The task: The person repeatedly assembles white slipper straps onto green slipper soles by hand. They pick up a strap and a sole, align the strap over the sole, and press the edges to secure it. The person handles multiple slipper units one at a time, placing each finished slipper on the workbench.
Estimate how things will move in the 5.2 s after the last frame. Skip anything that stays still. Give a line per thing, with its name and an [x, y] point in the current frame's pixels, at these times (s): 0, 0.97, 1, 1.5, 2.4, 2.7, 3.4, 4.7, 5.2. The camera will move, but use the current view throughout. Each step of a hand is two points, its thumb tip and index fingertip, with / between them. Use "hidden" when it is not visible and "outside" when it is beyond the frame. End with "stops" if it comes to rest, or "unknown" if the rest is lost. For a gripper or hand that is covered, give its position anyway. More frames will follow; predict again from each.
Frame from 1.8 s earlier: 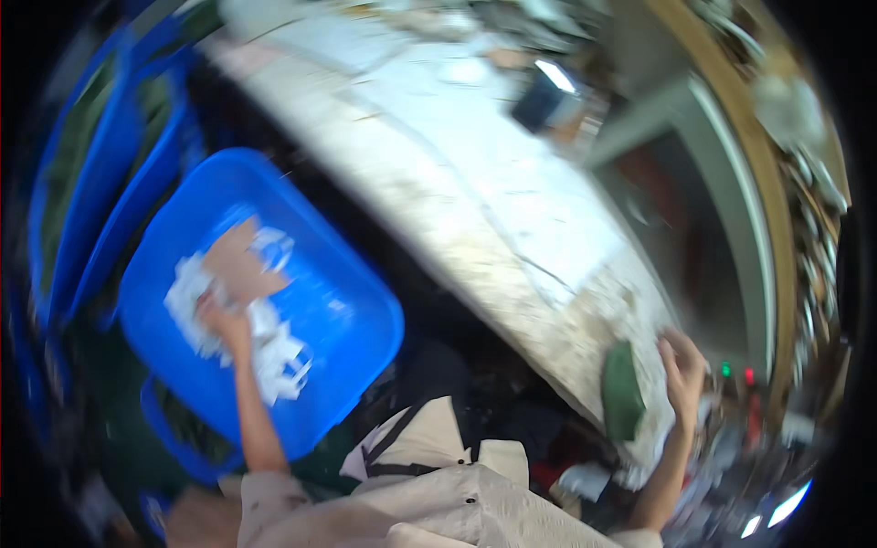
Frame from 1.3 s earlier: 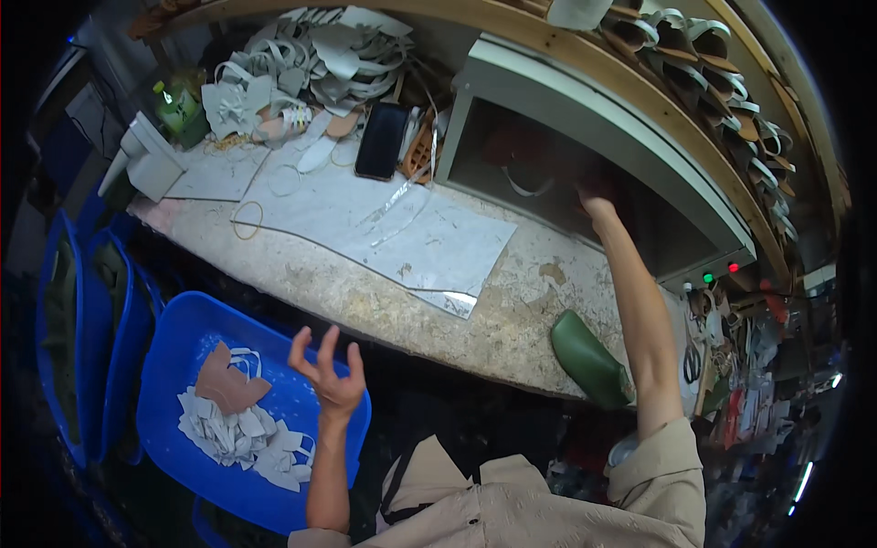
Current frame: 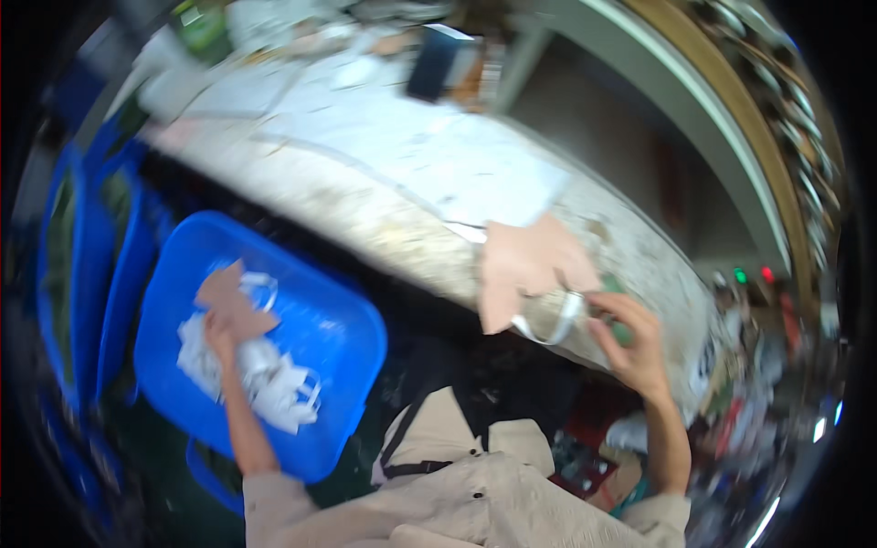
green shoe last: [617, 318] [617, 318] [617, 318] [617, 318] [617, 318] [617, 318] [617, 318] [555, 418] [533, 429]
white sandal upper with tan lining: [234, 303] [553, 252] [554, 243] [579, 120] [583, 129] stops
tan insole: hidden hidden hidden hidden hidden [669, 187] [658, 190] [552, 385] [542, 396]
left hand: [224, 318]/[215, 308] [512, 237]/[508, 202] [510, 222]/[504, 187] [466, 202]/[460, 178] [459, 205]/[457, 191] [466, 203]/[463, 191] [447, 198]/[448, 186] [559, 413]/[564, 379] [548, 426]/[555, 397]
right hand: [592, 325]/[591, 300] [597, 233]/[585, 223] [601, 218]/[589, 211] [612, 142]/[607, 140] [649, 165]/[664, 156] [660, 195]/[674, 178] [675, 220]/[667, 218] [535, 446]/[561, 411] [509, 451]/[543, 427]

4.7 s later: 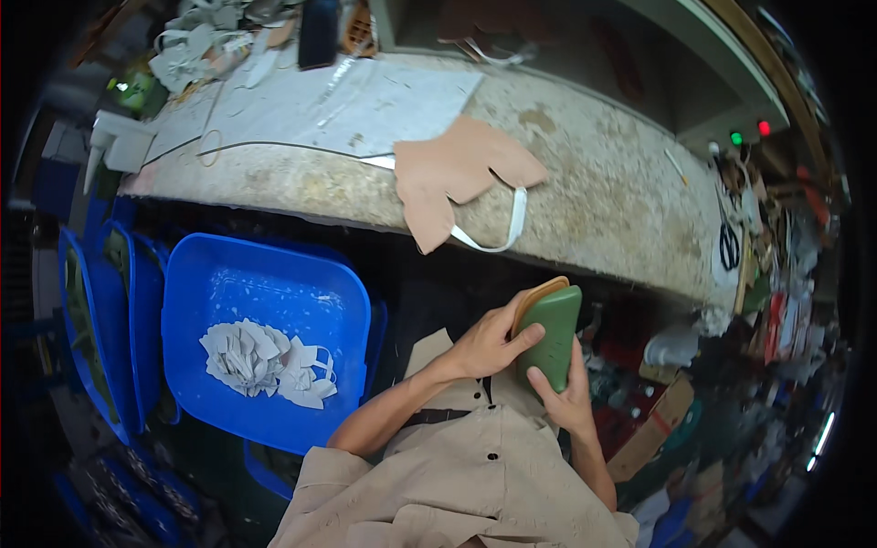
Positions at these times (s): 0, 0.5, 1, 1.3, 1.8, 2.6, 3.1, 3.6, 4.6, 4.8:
green shoe last: [551, 336] [536, 353] [535, 351] [536, 352] [532, 376] [547, 312] [568, 353] [550, 367] [541, 359] [540, 358]
white sandal upper with tan lining: [459, 164] [459, 164] [459, 164] [459, 164] [488, 150] [579, 334] [567, 347] [537, 357] stops
left hand: [545, 328]/[549, 288] [548, 346]/[551, 312] [547, 335]/[548, 307] [549, 335]/[552, 307] [562, 331]/[569, 313] [557, 332]/[567, 306] [562, 324]/[576, 300] [561, 315]/[565, 313] [547, 336]/[552, 312] [544, 337]/[547, 309]
right hand: [535, 372]/[560, 326] [516, 382]/[551, 350] [513, 379]/[548, 348] [512, 381]/[549, 349] [392, 205]/[407, 140] [622, 318]/[621, 291] [584, 328]/[593, 298] [567, 336]/[577, 316] [567, 334]/[568, 316] [566, 332]/[567, 319]

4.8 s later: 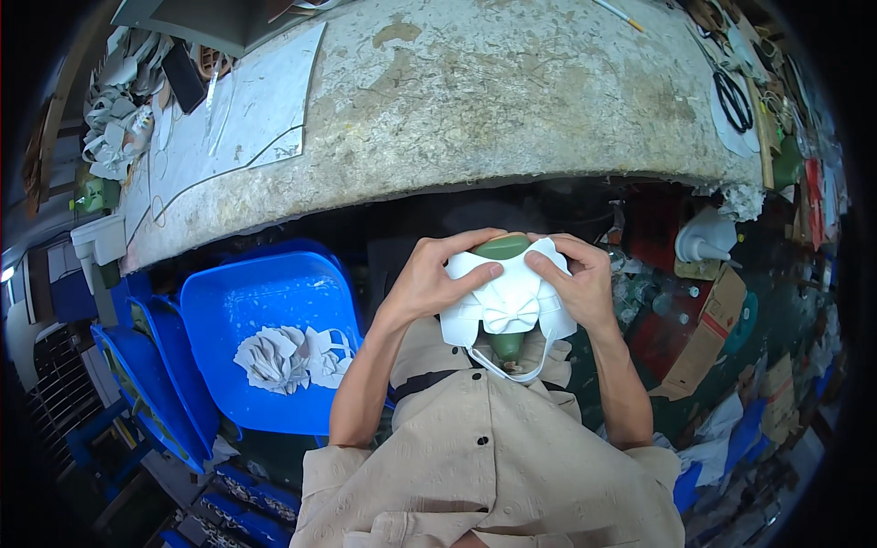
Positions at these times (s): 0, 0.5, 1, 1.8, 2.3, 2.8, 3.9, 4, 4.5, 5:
green shoe last: [507, 297] [506, 297] [507, 296] [507, 299] [507, 300] [516, 303] [523, 308] [525, 308] [537, 319] [547, 329]
white sandal upper with tan lining: [508, 293] [508, 296] [512, 293] [509, 295] [509, 298] [517, 303] [529, 294] [531, 295] [559, 290] [574, 296]
left hand: [499, 273]/[500, 237] [497, 276]/[500, 235] [497, 277]/[501, 240] [494, 277]/[496, 244] [496, 282]/[500, 250] [515, 276]/[516, 248] [518, 246]/[522, 241] [521, 247]/[524, 238] [507, 304]/[513, 303] [515, 312]/[514, 310]
right hand: [530, 259]/[531, 242] [528, 262]/[529, 245] [537, 244]/[532, 235] [530, 235]/[521, 236] [529, 244]/[524, 239] [532, 277]/[528, 237] [548, 277]/[524, 237] [553, 278]/[525, 240] [582, 274]/[562, 243] [596, 291]/[585, 259]

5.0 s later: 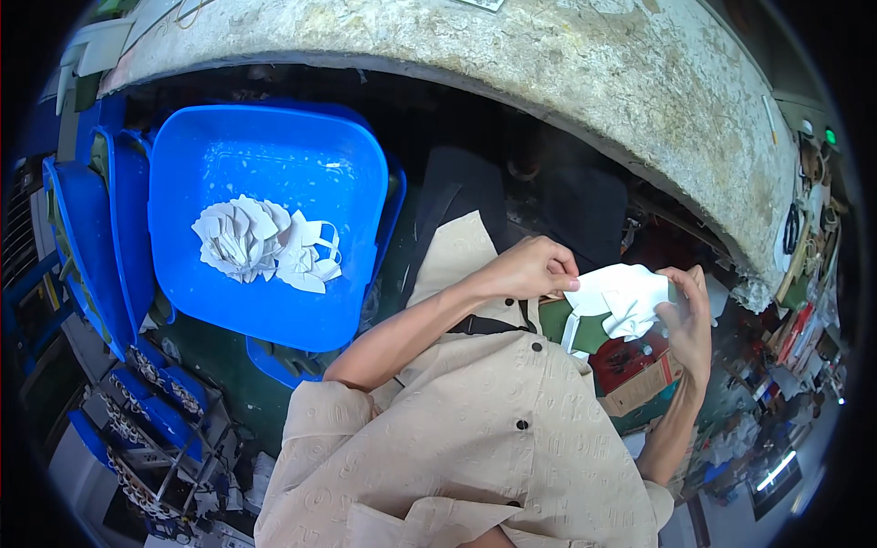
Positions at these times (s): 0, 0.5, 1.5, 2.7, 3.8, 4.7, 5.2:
green shoe last: [599, 318] [601, 323] [617, 323] [559, 263] [514, 285] [550, 314] [545, 333]
white sandal upper with tan lining: [621, 297] [618, 303] [623, 312] [572, 244] [519, 257] [528, 287] [517, 344]
tan insole: hidden hidden hidden hidden hidden [580, 339] [544, 304]
left hand: [577, 289]/[569, 286] [573, 295]/[569, 291] [615, 338]/[623, 280] [574, 231]/[572, 199] [521, 241]/[510, 209] [553, 305]/[538, 252] [535, 370]/[567, 319]
right hand: [656, 306]/[661, 276] [652, 309]/[657, 281] [654, 324]/[655, 293] [598, 298]/[623, 247] [562, 313]/[553, 289] [538, 313]/[533, 312] [514, 345]/[502, 317]

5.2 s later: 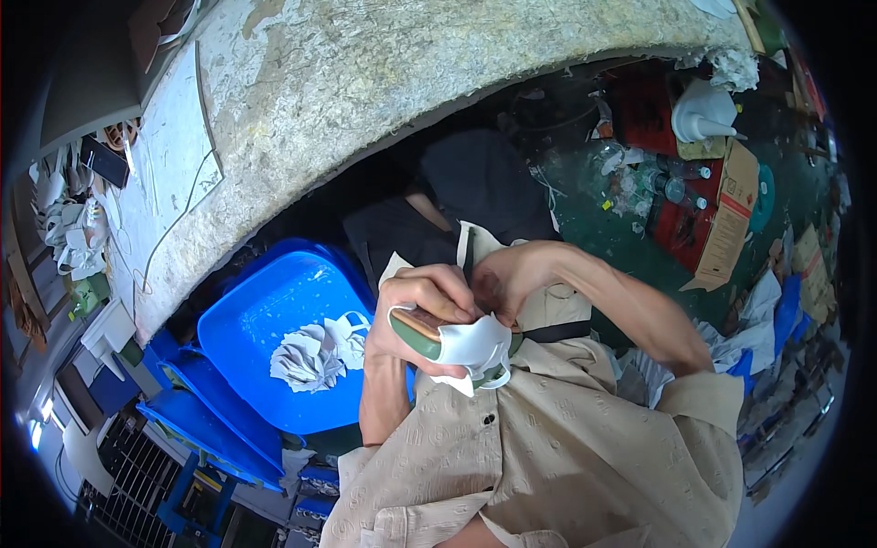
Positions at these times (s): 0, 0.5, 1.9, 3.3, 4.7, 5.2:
green shoe last: [441, 345] [437, 328] [448, 318] [545, 215] [536, 208] [421, 207]
white sandal upper with tan lining: [473, 344] [453, 327] [457, 312] [530, 228] [529, 172] [347, 197]
tan insole: [422, 323] [409, 305] [412, 279] [498, 231] [491, 176] [337, 201]
left hand: [461, 376]/[455, 320] [459, 360]/[447, 302] [460, 332]/[465, 267] [446, 158]/[474, 100] [512, 299]/[393, 155] [290, 259]/[349, 160]
right hand: [500, 332]/[481, 312] [489, 315]/[474, 299] [489, 303]/[482, 288] [643, 248]/[509, 267] [623, 198]/[494, 237] [467, 283]/[456, 213]

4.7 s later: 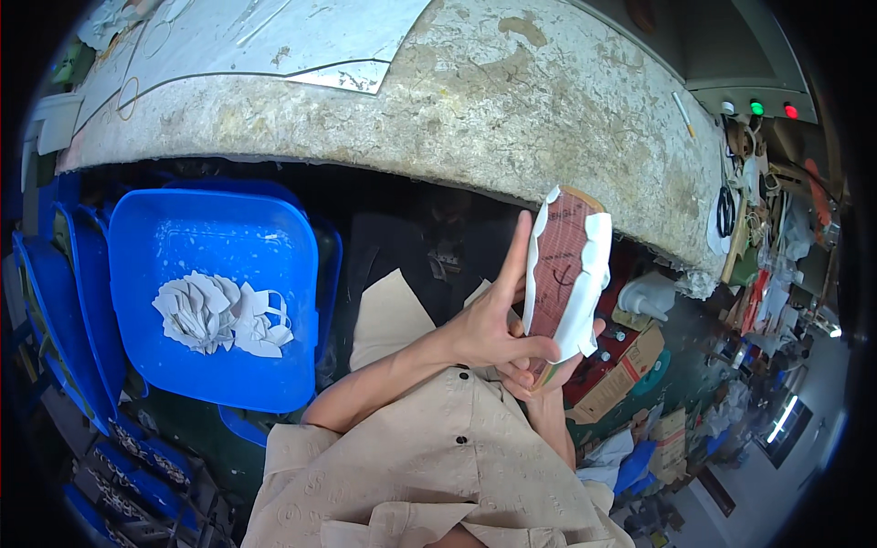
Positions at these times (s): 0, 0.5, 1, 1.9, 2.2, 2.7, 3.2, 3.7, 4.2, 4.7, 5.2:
green shoe last: [562, 308] [493, 260] [512, 247] [564, 154] stops
white sandal upper with tan lining: [586, 288] [470, 215] [295, 91] hidden hidden hidden hidden hidden hidden hidden hidden
tan insole: [559, 274] [476, 215] [346, 139] hidden hidden hidden hidden hidden hidden hidden hidden
tan insole: hidden hidden outside outside outside outside [630, 3] [614, 13] [617, 111] [666, 120] [695, 130]
left hand: [559, 360]/[523, 216] [383, 222]/[478, 186] [209, 134]/[291, 59] [409, 64]/[381, 23] [412, 69]/[382, 33] [398, 72]/[374, 41] [399, 73]/[380, 42] [409, 30]/outside outside [284, 333]/[260, 340] [271, 337]/[256, 330]
right hand: [603, 329]/[520, 312] [498, 335]/[545, 286] [550, 320]/[577, 259] unknown

